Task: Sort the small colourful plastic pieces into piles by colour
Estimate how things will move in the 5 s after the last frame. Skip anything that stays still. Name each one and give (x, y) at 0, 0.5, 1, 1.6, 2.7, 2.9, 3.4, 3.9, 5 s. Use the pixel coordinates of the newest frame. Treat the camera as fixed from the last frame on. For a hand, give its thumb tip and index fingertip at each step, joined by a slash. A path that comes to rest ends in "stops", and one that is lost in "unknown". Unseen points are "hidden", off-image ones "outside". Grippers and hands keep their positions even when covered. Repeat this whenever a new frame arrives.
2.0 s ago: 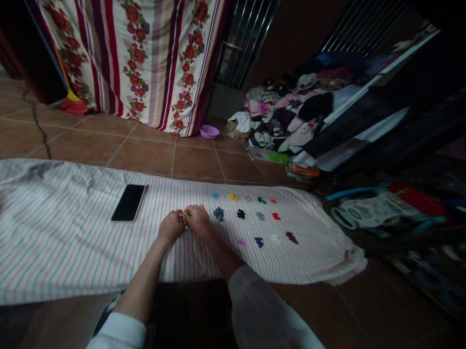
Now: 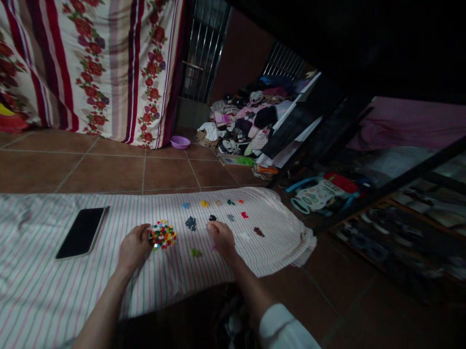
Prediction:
small white plastic piece: (208, 226) (249, 232) (248, 234) (247, 235) hidden hidden hidden hidden hidden
left hand: (145, 230)/(149, 227) (143, 229)/(147, 225) (144, 227)/(147, 224) (144, 228)/(148, 224) (152, 279)/(157, 271) (151, 291)/(155, 273) (155, 282)/(157, 263) (154, 277)/(154, 259) (156, 278)/(155, 256)
right hand: (211, 227)/(208, 226) (253, 231)/(250, 233) (251, 236)/(248, 236) (250, 238)/(248, 237) (250, 246)/(246, 236) (249, 247)/(243, 239) (196, 258)/(186, 256) (177, 250)/(165, 244) (166, 240)/(161, 236)

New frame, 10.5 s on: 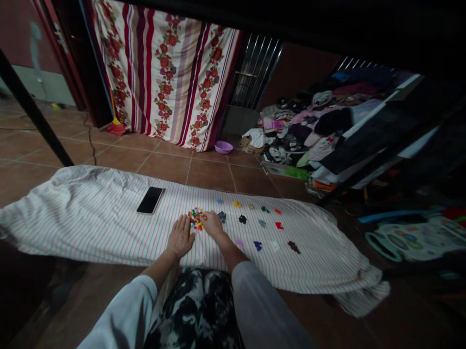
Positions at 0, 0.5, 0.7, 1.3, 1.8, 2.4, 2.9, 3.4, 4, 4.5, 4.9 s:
small orange plastic piece: hidden hidden hidden (209, 213) (232, 214) (269, 215) (280, 215) (279, 215) hidden hidden hidden
right hand: (203, 218)/(201, 219) (201, 217)/(200, 218) (201, 217)/(200, 218) (209, 216)/(207, 213) (232, 216)/(229, 213) (270, 215)/(265, 213) (283, 220)/(279, 217) (280, 217)/(277, 215) (272, 216)/(267, 213) (270, 214)/(265, 210) (250, 210)/(245, 207)

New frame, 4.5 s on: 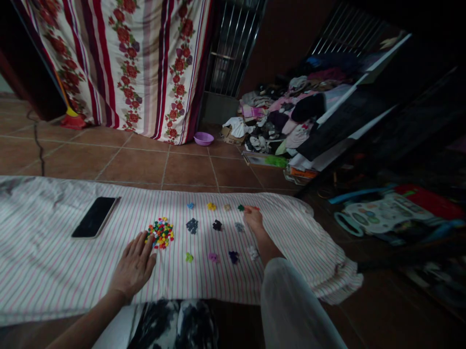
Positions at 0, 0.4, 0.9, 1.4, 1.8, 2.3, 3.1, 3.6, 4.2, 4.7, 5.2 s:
small red plastic piece: hidden hidden hidden hidden hidden hidden hidden hidden hidden (163, 241) (188, 231)
right hand: (247, 212)/(242, 208) (223, 212)/(219, 208) (173, 238)/(168, 231) (170, 240)/(167, 232) (169, 241)/(164, 236) (167, 240)/(162, 234) (168, 240)/(164, 231) (169, 243)/(165, 231) (173, 241)/(169, 229) (167, 244)/(163, 234) (189, 234)/(186, 227)

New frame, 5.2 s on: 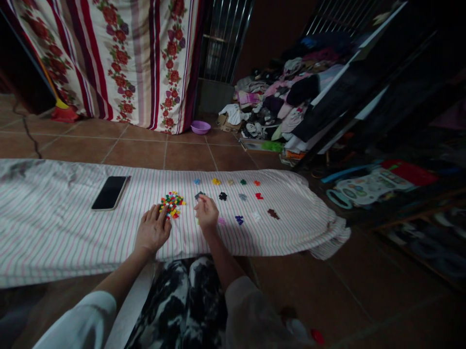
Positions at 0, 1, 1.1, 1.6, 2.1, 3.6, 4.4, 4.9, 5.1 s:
small red plastic piece: (199, 199) (255, 197) (260, 197) (262, 197) (263, 197) hidden hidden hidden hidden

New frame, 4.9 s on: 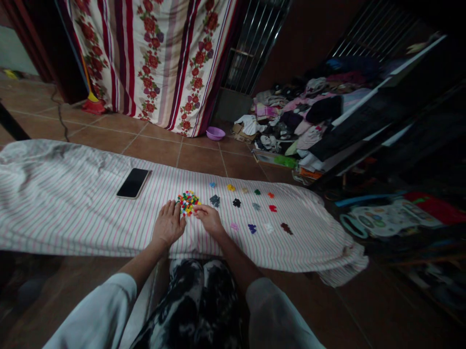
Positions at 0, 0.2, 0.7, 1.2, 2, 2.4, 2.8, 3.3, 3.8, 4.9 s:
small red plastic piece: (194, 208) (196, 208) (219, 203) (271, 208) (276, 210) (276, 209) hidden hidden hidden hidden
right hand: (197, 211)/(192, 209) (196, 211)/(195, 209) (220, 206)/(218, 204) (272, 208)/(269, 206) (283, 211)/(280, 208) (280, 211)/(278, 209) (282, 209)/(279, 206) (248, 200)/(244, 197) (198, 214)/(195, 214) (193, 214)/(189, 210)

